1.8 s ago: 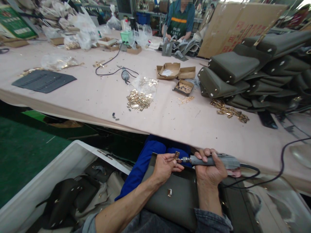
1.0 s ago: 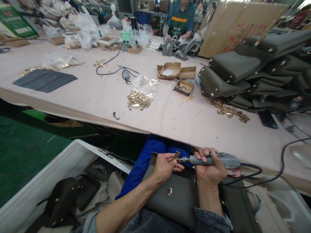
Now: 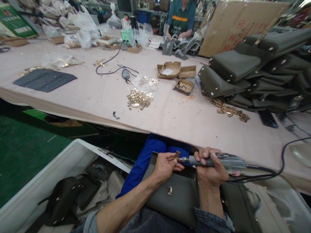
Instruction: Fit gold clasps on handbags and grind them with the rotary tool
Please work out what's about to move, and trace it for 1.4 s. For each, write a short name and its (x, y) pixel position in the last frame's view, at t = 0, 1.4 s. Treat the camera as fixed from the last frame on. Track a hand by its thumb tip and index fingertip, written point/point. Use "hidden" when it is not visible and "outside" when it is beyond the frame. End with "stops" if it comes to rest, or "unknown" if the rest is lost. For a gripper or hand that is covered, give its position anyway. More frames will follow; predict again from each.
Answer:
grey corded rotary tool: (217, 162) (190, 162)
left hand: (183, 159)/(181, 156) (179, 162)/(180, 164)
right hand: (212, 155)/(212, 156) (171, 164)/(172, 163)

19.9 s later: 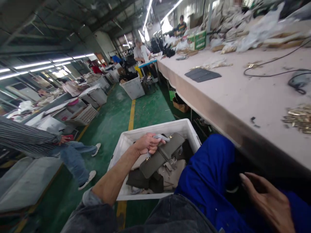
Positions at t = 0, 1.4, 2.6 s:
olive leather handbag: (163, 155) outside outside
left hand: (161, 141)/(164, 144) outside (279, 180)/(277, 178)

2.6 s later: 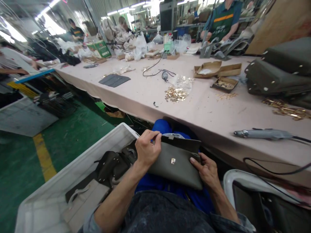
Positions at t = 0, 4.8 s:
olive leather handbag: (175, 162) (176, 169)
left hand: (161, 135)/(162, 134) (186, 146)/(184, 145)

